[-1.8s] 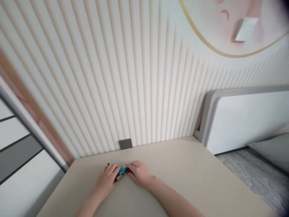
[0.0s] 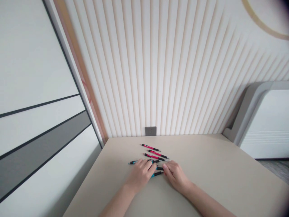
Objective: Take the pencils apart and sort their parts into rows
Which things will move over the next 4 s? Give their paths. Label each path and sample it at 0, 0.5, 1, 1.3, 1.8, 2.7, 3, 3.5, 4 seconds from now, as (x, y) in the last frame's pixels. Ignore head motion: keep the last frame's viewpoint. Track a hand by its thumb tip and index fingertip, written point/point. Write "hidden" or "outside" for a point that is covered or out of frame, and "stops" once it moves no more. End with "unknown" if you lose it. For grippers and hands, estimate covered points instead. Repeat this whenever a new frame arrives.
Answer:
teal mechanical pencil: (156, 174) (156, 174) (156, 174) (156, 174) (149, 175) hidden hidden hidden hidden
left hand: (155, 169)/(156, 167) (155, 168)/(154, 169) (153, 169)/(155, 165) (156, 173)/(154, 170) (144, 158)/(142, 159) (155, 169)/(155, 169) (158, 170)/(154, 172) (154, 169)/(155, 168) (158, 171)/(158, 168)
right hand: (163, 165)/(164, 176) (162, 165)/(163, 171) (162, 169)/(158, 173) (160, 170)/(160, 175) (159, 171)/(158, 172) (161, 169)/(161, 176) (160, 169)/(162, 175) (161, 167)/(159, 175) (163, 167)/(163, 174)

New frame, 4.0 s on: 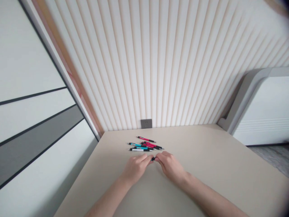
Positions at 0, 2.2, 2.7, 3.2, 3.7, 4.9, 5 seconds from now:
teal mechanical pencil: (152, 159) (157, 160) (151, 163) (151, 166) (152, 164) (151, 158) (152, 161)
left hand: (151, 161)/(152, 158) (157, 160)/(157, 163) (149, 163)/(152, 159) (150, 167)/(151, 166) (151, 166)/(149, 166) (149, 162)/(151, 158) (151, 165)/(151, 162)
right hand: (156, 157)/(157, 164) (160, 161)/(164, 162) (156, 161)/(157, 170) (158, 166)/(155, 167) (158, 166)/(155, 167) (166, 162)/(166, 163) (170, 150)/(169, 150)

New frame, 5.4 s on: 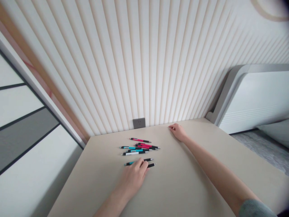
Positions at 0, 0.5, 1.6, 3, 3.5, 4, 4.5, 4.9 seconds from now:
teal mechanical pencil: (149, 166) (145, 154) (152, 169) (154, 169) (151, 168) stops
left hand: (146, 168)/(146, 168) (143, 157)/(145, 155) (147, 169)/(152, 163) (149, 171)/(154, 167) (150, 169)/(153, 166) (148, 168)/(150, 166) stops
right hand: (171, 129)/(169, 128) (170, 129)/(168, 127) (157, 166)/(159, 181) (159, 168)/(161, 177) (156, 171)/(155, 169) (157, 169)/(155, 165) (157, 168)/(154, 165) (157, 168)/(152, 166)

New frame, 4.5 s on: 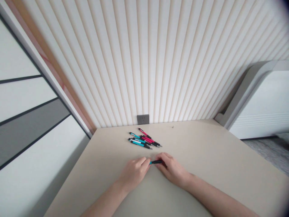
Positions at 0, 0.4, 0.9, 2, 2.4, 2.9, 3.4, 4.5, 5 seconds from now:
teal mechanical pencil: (151, 162) (151, 162) (152, 164) (145, 157) (144, 156) (145, 156) (145, 155) (145, 157) (145, 165)
black pencil grip section: (157, 162) (157, 161) (158, 164) (165, 155) (167, 153) (169, 157) (165, 151) (163, 153) (156, 158)
left hand: (148, 164)/(150, 163) (148, 164)/(150, 162) (150, 166)/(151, 164) (142, 160)/(145, 161) (139, 159)/(144, 160) (139, 160)/(144, 160) (140, 159)/(144, 160) (145, 160)/(146, 162) (152, 166)/(152, 162)
right hand: (157, 165)/(155, 161) (157, 165)/(152, 162) (156, 166)/(153, 166) (162, 155)/(158, 154) (164, 153)/(161, 153) (164, 158)/(161, 154) (164, 151)/(159, 149) (165, 150)/(164, 147) (162, 158)/(163, 156)

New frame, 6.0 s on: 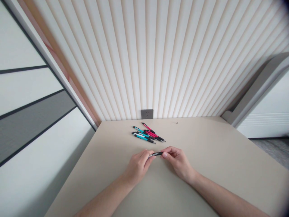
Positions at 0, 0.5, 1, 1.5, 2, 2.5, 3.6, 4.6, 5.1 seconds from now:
teal mechanical pencil: (149, 157) (147, 157) (148, 158) (147, 158) (147, 156) (147, 157) (146, 149) (149, 151) (150, 151)
black pencil grip section: (158, 154) (157, 154) (157, 156) (157, 155) (158, 153) (159, 155) (176, 131) (190, 127) (191, 127)
thin white inner tube: hidden hidden hidden hidden hidden hidden (148, 147) (152, 149) (152, 150)
left hand: (153, 157)/(155, 155) (153, 157)/(154, 155) (155, 158)/(155, 157) (153, 158)/(154, 156) (152, 156)/(153, 153) (152, 156)/(154, 155) (147, 150)/(149, 150) (149, 152)/(150, 153) (150, 152)/(151, 154)
right hand: (163, 154)/(161, 155) (162, 156)/(160, 157) (162, 157)/(162, 159) (161, 157)/(159, 157) (162, 154)/(161, 154) (162, 156)/(162, 157) (180, 134)/(179, 135) (192, 130)/(192, 131) (180, 135)/(177, 134)

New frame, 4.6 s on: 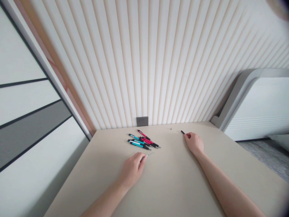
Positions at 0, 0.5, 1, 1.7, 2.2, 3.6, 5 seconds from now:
bunch of red, teal and white pencils: (143, 141) (143, 141) (143, 141) (143, 141) (143, 141) (140, 140) (126, 138)
small metal spring: (152, 153) (152, 156) (155, 156) (162, 141) (166, 132) stops
thin white inner tube: (148, 156) (148, 157) (151, 157) (150, 156) (150, 157) (157, 135) (157, 135)
left hand: (145, 158)/(146, 160) (146, 159)/(147, 161) (146, 160)/(147, 163) (145, 159)/(146, 162) (145, 159)/(147, 163) (158, 149)/(149, 142) (137, 147)/(136, 141)
right hand: (186, 135)/(186, 137) (173, 141)/(171, 139) (159, 157)/(155, 157) (166, 137)/(165, 137) (156, 157)/(154, 158) (166, 130)/(165, 133) (172, 128)/(171, 125)

